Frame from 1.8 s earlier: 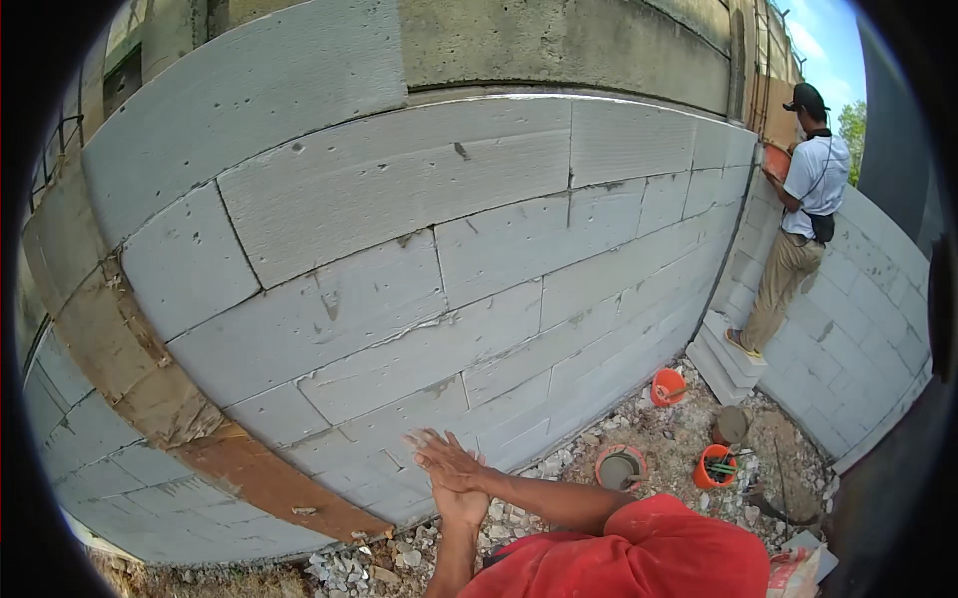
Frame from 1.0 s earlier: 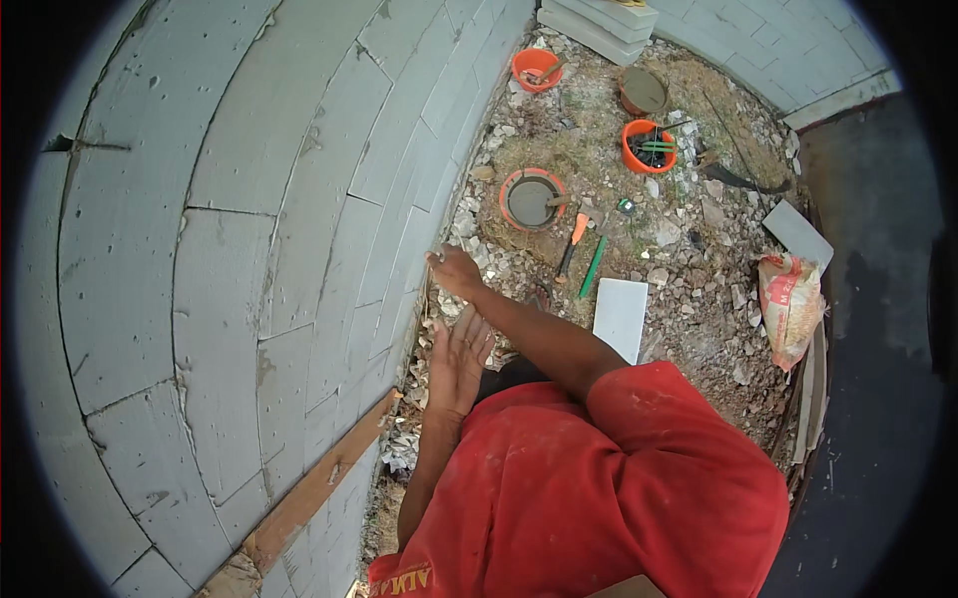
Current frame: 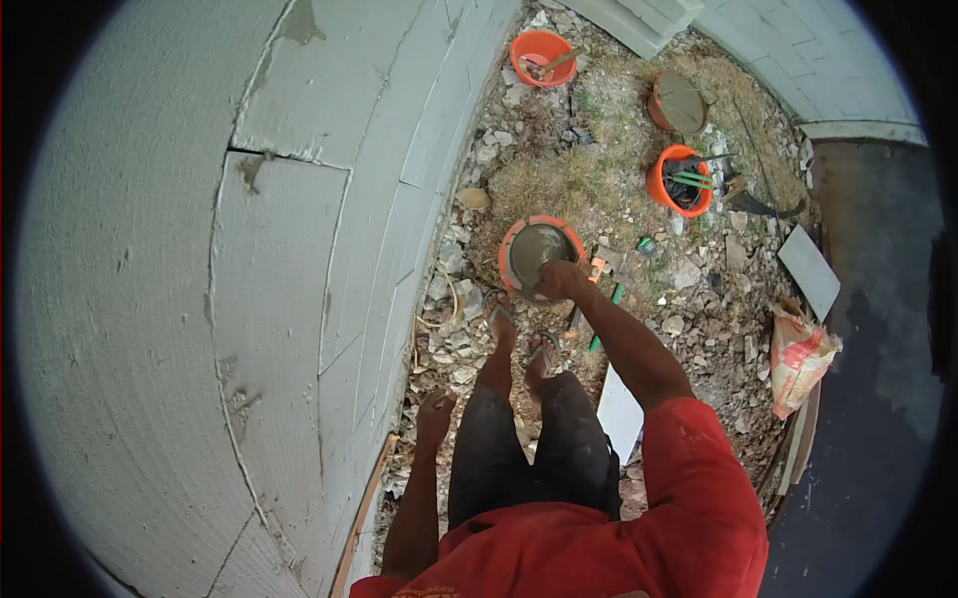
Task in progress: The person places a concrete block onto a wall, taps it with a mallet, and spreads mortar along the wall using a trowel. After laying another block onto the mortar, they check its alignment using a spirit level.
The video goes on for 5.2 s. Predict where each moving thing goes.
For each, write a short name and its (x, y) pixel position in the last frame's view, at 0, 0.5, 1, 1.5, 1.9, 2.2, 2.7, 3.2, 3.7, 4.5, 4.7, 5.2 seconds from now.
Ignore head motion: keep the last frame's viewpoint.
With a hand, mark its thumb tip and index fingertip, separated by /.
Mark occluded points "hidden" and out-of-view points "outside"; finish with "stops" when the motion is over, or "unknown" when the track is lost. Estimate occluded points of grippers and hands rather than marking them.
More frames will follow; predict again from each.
orange mortar bucket: (540, 257) (516, 378) (413, 363) outside outside outside hidden hidden hidden hidden hidden hidden
wooden-handled trowel: (562, 246) (561, 219) (552, 121) (456, 592) hidden hidden hidden hidden hidden hidden hidden hidden
left hand: (454, 391)/(444, 386) (428, 399)/(420, 316) (314, 279)/(388, 151) (450, 583)/(351, 461) outside outside unknown
right hand: (535, 277)/(542, 269) (565, 465)/(581, 418) unknown

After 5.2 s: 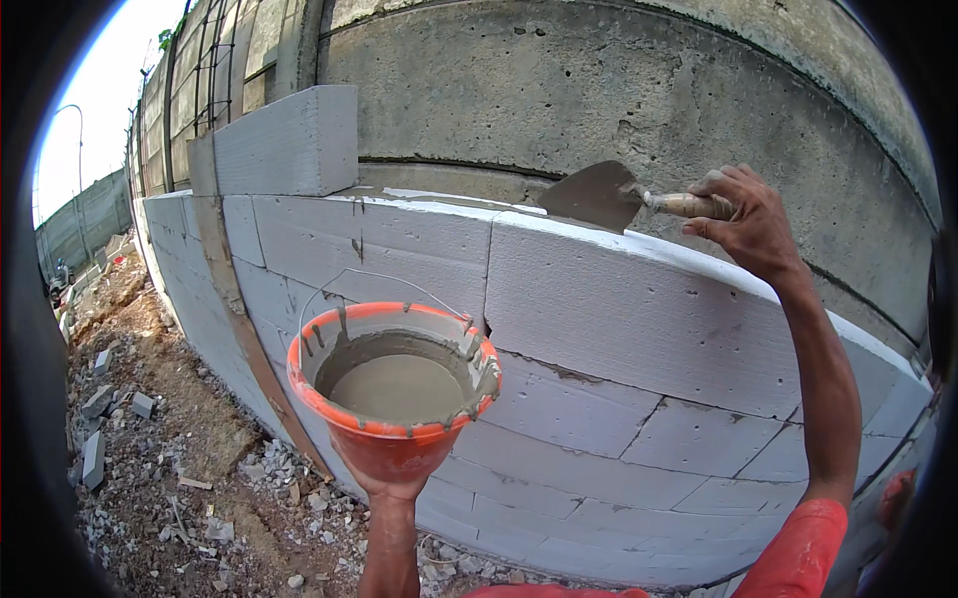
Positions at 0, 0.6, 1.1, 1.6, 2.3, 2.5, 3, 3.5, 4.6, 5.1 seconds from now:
orange mortar bucket: (394, 389) (441, 398) (361, 293) (320, 304) hidden hidden hidden (483, 403) (385, 380) (420, 407)
wooden-handled trowel: (639, 196) (501, 394) (477, 226) (462, 154) (604, 185) (656, 190) (714, 233) (562, 405) (728, 233) (792, 265)
left hand: (338, 410)/(378, 375) (358, 427)/(396, 397) (280, 331)/(325, 286) (260, 341)/(297, 300) unknown
right hand: (690, 231)/(699, 195) (544, 393)/(543, 362) (527, 197)/(555, 223) (490, 129)/(512, 144) (654, 194)/(655, 170) (705, 223)/(708, 194) (764, 263)/(767, 231) (612, 401)/(621, 374) (773, 263)/(771, 231) (829, 300)/(833, 271)

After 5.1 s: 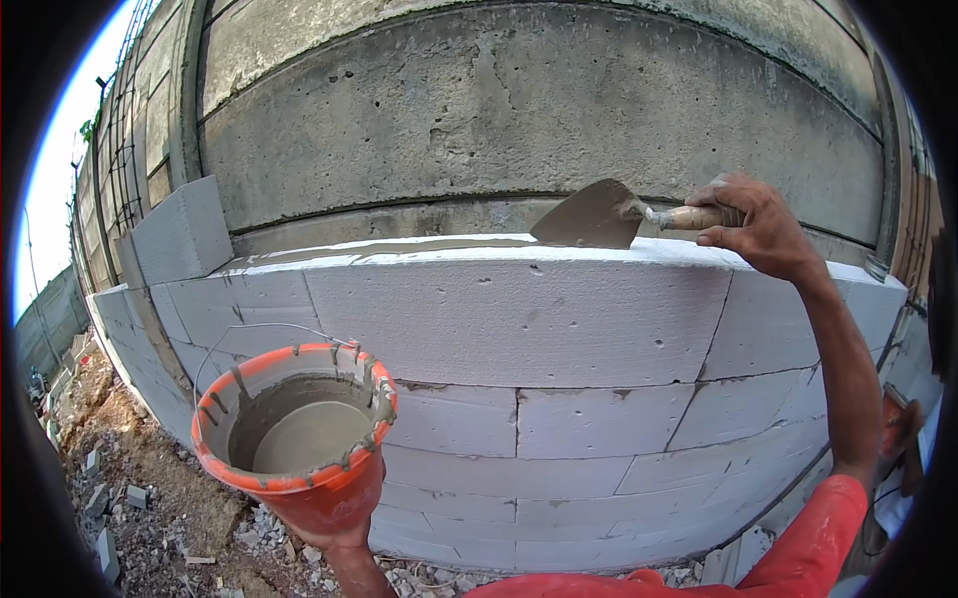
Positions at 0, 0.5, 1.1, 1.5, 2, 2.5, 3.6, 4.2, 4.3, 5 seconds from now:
orange mortar bucket: (296, 434) (303, 404) (315, 358) (320, 383) hidden hidden hidden hidden hidden hidden
wooden-handled trowel: (639, 211) (398, 362) (449, 230) (589, 207) (609, 192) (282, 222) (326, 220) (501, 204) (545, 202) (712, 180)
right hand: (704, 234)/(700, 199) (468, 361)/(453, 333) (513, 202)/(524, 222) (640, 215)/(635, 192) (667, 213)/(659, 182) (290, 194)/(304, 192) (334, 188)/(346, 184) (530, 164)/(527, 160) (577, 167)/(571, 163) (761, 209)/(753, 167)

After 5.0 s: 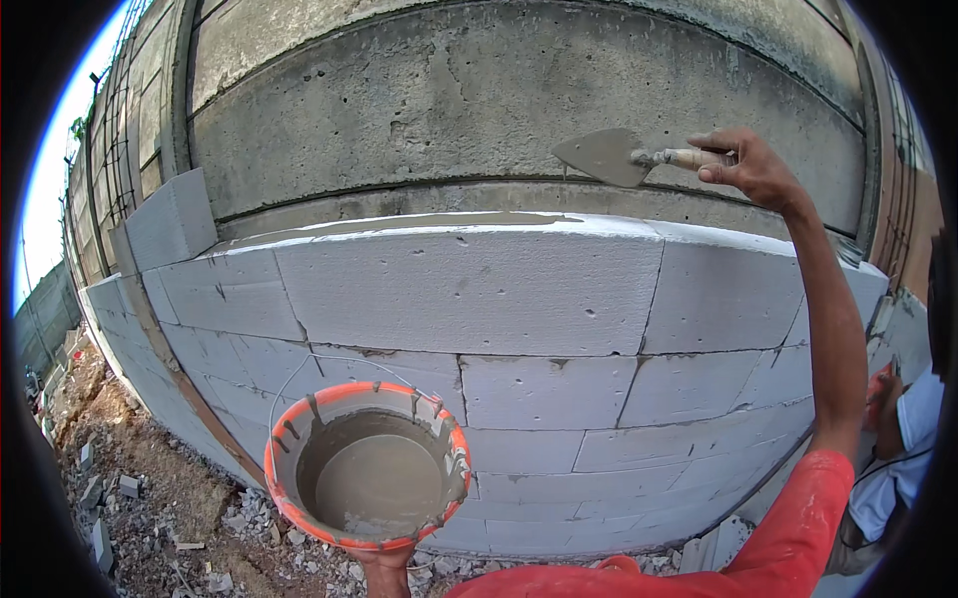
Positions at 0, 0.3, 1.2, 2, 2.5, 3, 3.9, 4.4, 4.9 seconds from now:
orange mortar bucket: hidden hidden hidden hidden (254, 492) (179, 456) (184, 523) stops
wooden-handled trowel: (647, 157) (648, 172) (550, 192) (315, 500) (290, 471) (180, 256) (213, 173) (211, 160) (191, 243)
right hand: (697, 182)/(693, 143) (706, 199)/(696, 166) (675, 241)/(632, 182) (334, 485)/(332, 469) (310, 463)/(327, 461) (191, 260)/(191, 276) (228, 190)/(231, 176) (221, 164)/(223, 161) (195, 241)/(195, 255)

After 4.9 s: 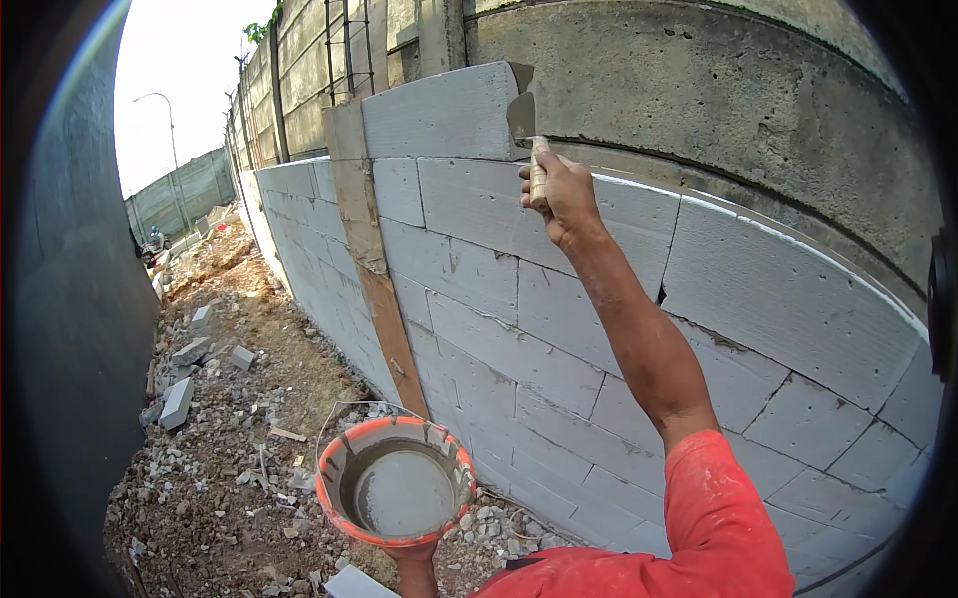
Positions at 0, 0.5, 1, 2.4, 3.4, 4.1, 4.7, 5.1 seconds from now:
orange mortar bucket: (395, 483) (396, 502) (380, 508) (424, 497) (394, 493) (407, 494) (402, 499) (383, 506)
wooden-handled trowel: (528, 141) (510, 107) (515, 137) (475, 446) (480, 158) (503, 107) (495, 57) (560, 98)
left hand: (426, 514)/(365, 445) (444, 529)/(354, 465) (446, 531)/(339, 478) (394, 517)/(402, 490) (404, 504)/(376, 462) (377, 504)/(380, 452) (366, 523)/(374, 455) (328, 509)/(379, 457)
right hand: (542, 141)/(526, 156) (498, 99)/(483, 114) (483, 129)/(486, 139) (500, 451)/(505, 432) (476, 151)/(459, 172) (501, 105)/(487, 127) (506, 49)/(483, 58) (580, 83)/(575, 104)

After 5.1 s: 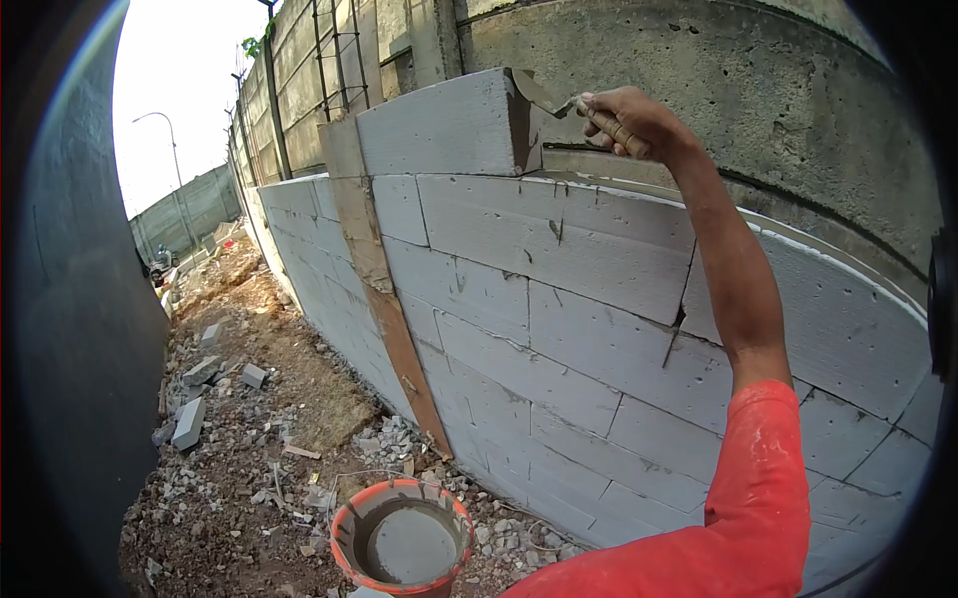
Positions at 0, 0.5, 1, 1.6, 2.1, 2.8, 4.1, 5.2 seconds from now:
orange mortar bucket: (401, 538) (415, 539) (460, 525) (504, 586) outside outside (361, 533) (359, 539)
wooden-handled trowel: (569, 105) (575, 65) (506, 482) (545, 595) outside outside (353, 529) hidden
left hand: (346, 543)/(395, 489) (380, 548)/(397, 506) (409, 526)/(436, 487) (462, 581)/(470, 547) outside/(482, 588) outside outside (521, 578)/(541, 568)
right hand: (589, 87)/(585, 110) (578, 52)/(584, 68) (537, 465)/(542, 458) (562, 592)/(558, 584) (538, 567)/(510, 566) (479, 591)/(475, 586) (365, 521)/(367, 518) (393, 580)/outside

